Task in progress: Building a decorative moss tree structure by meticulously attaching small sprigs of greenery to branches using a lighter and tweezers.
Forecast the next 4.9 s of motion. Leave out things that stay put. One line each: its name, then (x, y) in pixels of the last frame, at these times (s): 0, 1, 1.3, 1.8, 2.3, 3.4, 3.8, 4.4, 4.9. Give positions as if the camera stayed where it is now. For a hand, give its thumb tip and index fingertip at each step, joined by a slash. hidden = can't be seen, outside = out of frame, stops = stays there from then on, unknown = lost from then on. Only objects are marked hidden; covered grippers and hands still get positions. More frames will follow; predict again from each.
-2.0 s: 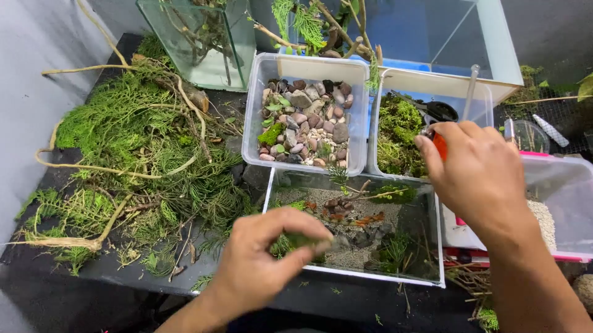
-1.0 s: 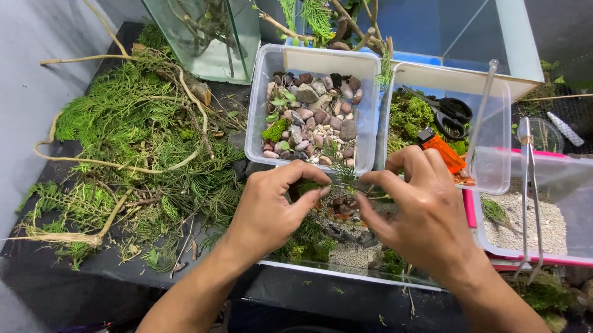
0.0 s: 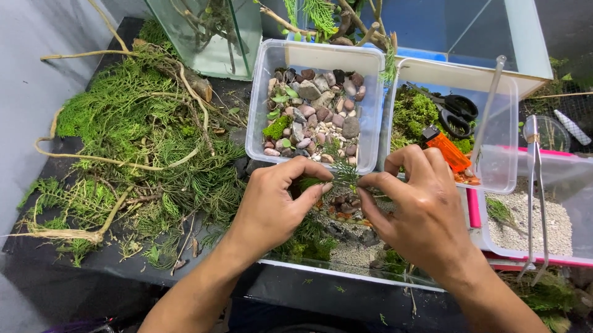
left hand: (328, 186)/(330, 176) (330, 186)/(332, 176) (329, 186)/(333, 174) (327, 187)/(334, 174) (330, 188)/(329, 158) (332, 187)/(329, 153) (331, 186)/(326, 150) (330, 187)/(324, 148) (329, 187)/(323, 146)
right hand: (358, 193)/(369, 178) (356, 192)/(368, 177) (356, 193)/(367, 178) (355, 191)/(368, 177) (355, 191)/(365, 177) (355, 192)/(368, 178) (356, 195)/(366, 174) (374, 188)/(383, 174) (366, 193)/(378, 177)

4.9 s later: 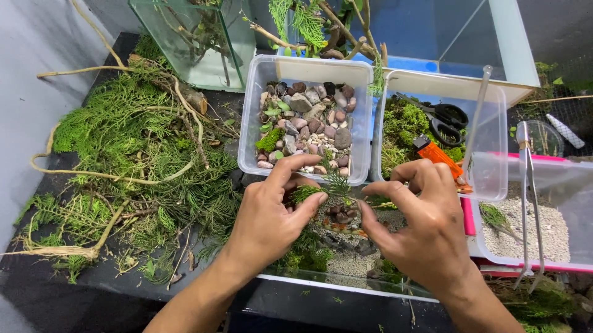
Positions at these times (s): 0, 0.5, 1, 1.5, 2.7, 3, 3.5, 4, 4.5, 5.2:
left hand: (322, 199)/(315, 159) (323, 199)/(315, 159) (323, 199)/(314, 160) (323, 200)/(314, 159) (311, 194)/(314, 160) (311, 193)/(313, 159) (308, 194)/(313, 160) (306, 195)/(313, 160) stops
right hand: (359, 204)/(370, 188) (389, 199)/(400, 188) (404, 240)/(406, 230) (378, 246)/(378, 233) (386, 240)/(384, 227) (385, 240)/(384, 227) (387, 241)/(384, 227) (388, 240)/(384, 227) (389, 237)/(385, 227) (394, 235)/(386, 223)

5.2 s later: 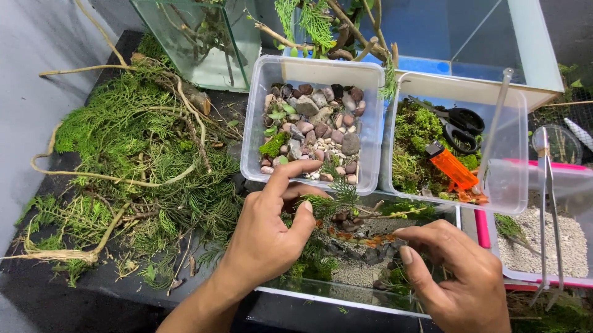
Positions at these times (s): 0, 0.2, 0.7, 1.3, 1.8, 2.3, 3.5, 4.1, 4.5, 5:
left hand: (309, 207)/(319, 165) (310, 206)/(319, 165) (310, 206)/(320, 165) (309, 207)/(318, 168) (320, 209)/(314, 169) (324, 210)/(316, 167) (336, 210)/(334, 165) (336, 209)/(337, 165) stops
right hand: (405, 249)/(397, 235) (396, 250)/(392, 236) (379, 222)/(388, 201) (379, 215)/(391, 195) (366, 220)/(380, 199) (355, 212)/(373, 205) (486, 181)/(497, 179) (366, 230)/(376, 201) (356, 217)/(366, 202) (358, 212)/(368, 206)

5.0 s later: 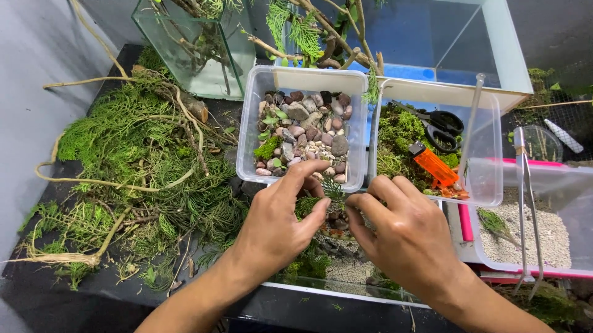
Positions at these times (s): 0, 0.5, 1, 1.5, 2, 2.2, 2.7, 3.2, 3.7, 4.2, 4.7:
left hand: (326, 203)/(326, 163) (324, 203)/(326, 164) (326, 204)/(325, 162) (316, 207)/(318, 164) stops
right hand: (345, 207)/(354, 201) (346, 208)/(354, 202) (345, 210)/(354, 201) (343, 212)/(356, 199) (347, 216)/(353, 207) (349, 220)/(344, 207) (348, 220)/(339, 204) (346, 221)/(339, 203) (346, 223)/(339, 203) (345, 221)/(339, 203) (353, 218)/(352, 200)

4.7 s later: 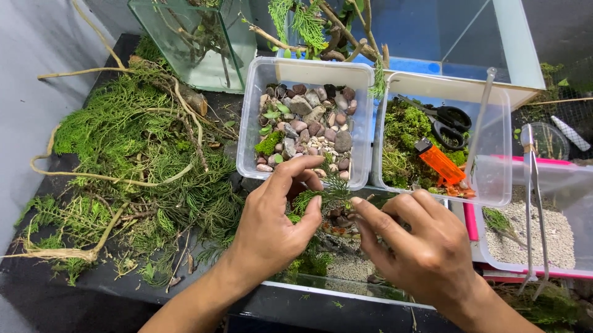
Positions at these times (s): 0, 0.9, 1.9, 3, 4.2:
small green conifer sprig: (309, 200) (295, 217) (315, 206) (307, 202) (305, 202)
left hand: (318, 202)/(319, 158) (311, 201)/(316, 161) (322, 207)/(316, 199) (329, 198)/(328, 180) (324, 202)/(325, 173)
right hand: (356, 218)/(356, 199) (363, 216)/(366, 193) (355, 220)/(347, 204) (357, 220)/(357, 203) (349, 222)/(341, 202)

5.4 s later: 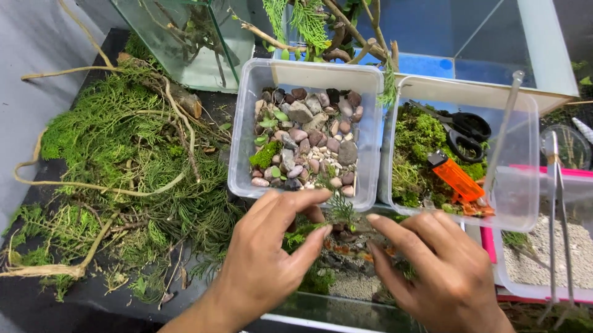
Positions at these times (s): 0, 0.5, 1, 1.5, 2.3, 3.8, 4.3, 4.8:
small green conifer sprig: (304, 232) (310, 218) (307, 228) (309, 231) (316, 234) (320, 235) stops
left hand: (327, 233)/(328, 194) (329, 221)/(327, 188) (330, 228)/(329, 194) (333, 233)/(336, 196) (338, 232)/(349, 193) (343, 236)/(356, 185) (343, 238)/(356, 187) (340, 240)/(356, 186)
right hand: (369, 240)/(375, 214) (370, 234)/(370, 217) (373, 241)/(371, 222) (360, 245)/(366, 220) (352, 234)/(357, 221) (351, 236)/(359, 231) stops

